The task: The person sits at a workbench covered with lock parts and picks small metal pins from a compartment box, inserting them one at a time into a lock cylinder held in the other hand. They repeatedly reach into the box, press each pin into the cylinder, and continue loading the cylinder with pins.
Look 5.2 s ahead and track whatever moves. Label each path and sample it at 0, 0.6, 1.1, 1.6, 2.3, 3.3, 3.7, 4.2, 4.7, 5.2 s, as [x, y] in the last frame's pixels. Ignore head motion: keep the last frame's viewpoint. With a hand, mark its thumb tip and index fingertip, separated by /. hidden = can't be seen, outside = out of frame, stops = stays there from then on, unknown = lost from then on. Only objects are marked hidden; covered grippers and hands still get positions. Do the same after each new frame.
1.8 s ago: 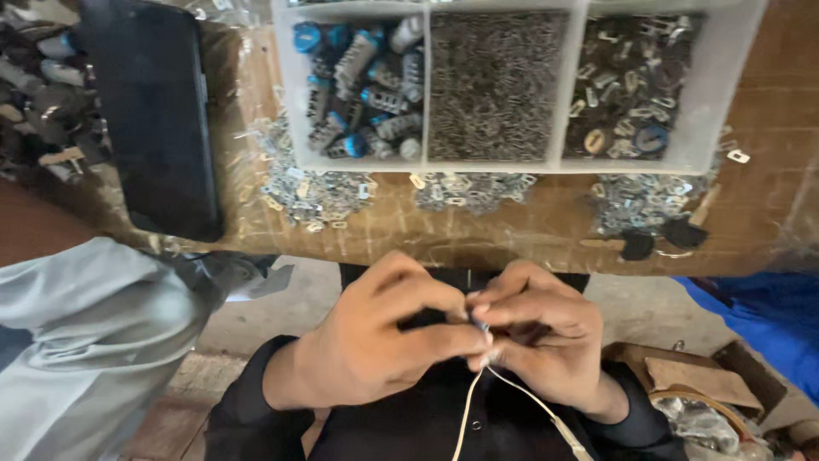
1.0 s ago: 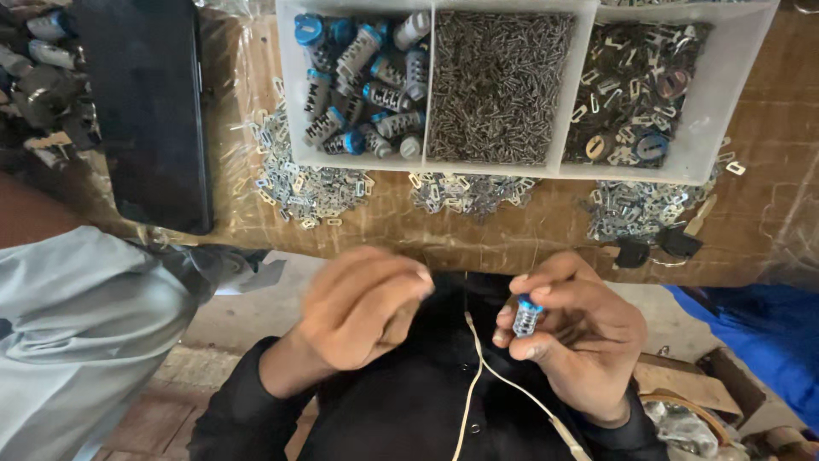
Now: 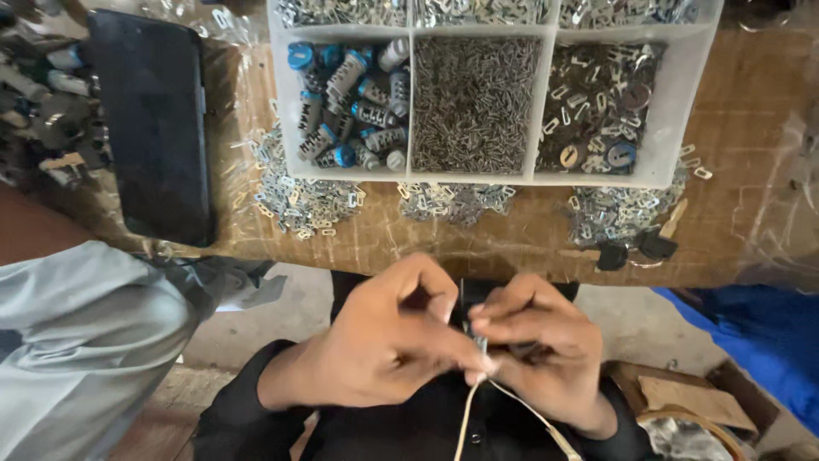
grey lock cylinder with blue cap: [477, 338] [508, 322] [480, 323] [522, 339] [489, 313] [467, 309] hidden hidden hidden hidden
black-headed keys on a ring: [635, 250] [635, 250] [635, 250] [635, 250] [635, 250] [406, 335] hidden hidden hidden hidden
grey lock cylinder with blue cap: hidden hidden hidden hidden hidden hidden hidden [591, 29] [546, 86] [555, 89]
left hand: [474, 354]/[490, 340] [423, 304]/[427, 292] [463, 357]/[479, 340] [440, 295]/[448, 266] [474, 329]/[478, 322] [433, 331]/[436, 316] [352, 105]/[337, 7] [450, 137]/[447, 105] [492, 110]/[505, 65] [501, 132]/[496, 96]
right hand: [476, 362]/[483, 327] [499, 342]/[514, 301] [481, 352]/[485, 308] [512, 360]/[524, 313] [480, 346]/[492, 301] [485, 320]/[483, 294] [539, 258]/[631, 150] [604, 33]/outside [542, 119]/[565, 45] [545, 121]/[575, 57]

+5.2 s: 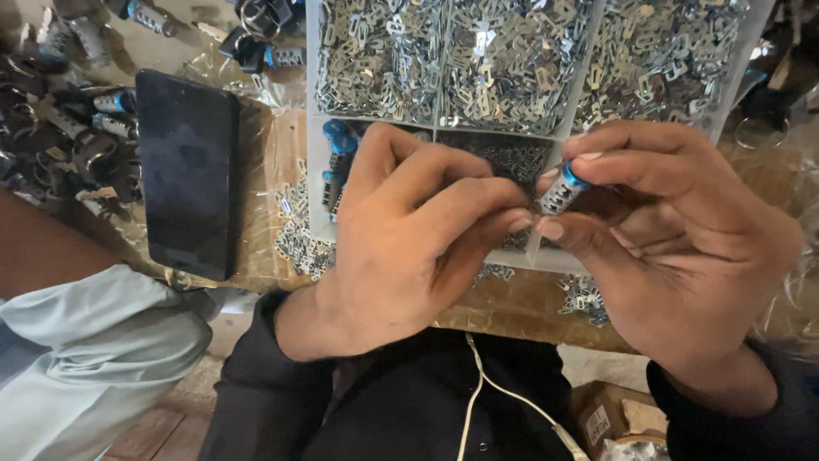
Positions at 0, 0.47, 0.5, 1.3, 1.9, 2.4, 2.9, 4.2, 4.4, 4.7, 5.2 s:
grey lock cylinder with blue cap: [563, 190] [556, 209] [556, 210] [548, 215] [548, 221] [576, 183] [558, 213] [552, 213] [543, 220] [537, 215] [572, 183]
left hand: [511, 219]/[509, 196] [518, 224]/[524, 204] [518, 225]/[523, 205] [515, 224]/[504, 200] [509, 230]/[498, 210] [501, 198]/[515, 174] [522, 201]/[510, 166] [514, 223]/[500, 192] [514, 223]/[496, 193] [529, 225]/[498, 189] [511, 192]/[523, 169]
right hand: [552, 215]/[584, 167] [554, 226]/[576, 193] [553, 228]/[575, 194] [552, 229]/[570, 195] [543, 235]/[573, 200] [561, 223]/[598, 158] [556, 227]/[591, 188] [551, 230]/[577, 194] [547, 232]/[567, 200] [540, 231]/[556, 199] [561, 210]/[597, 158]

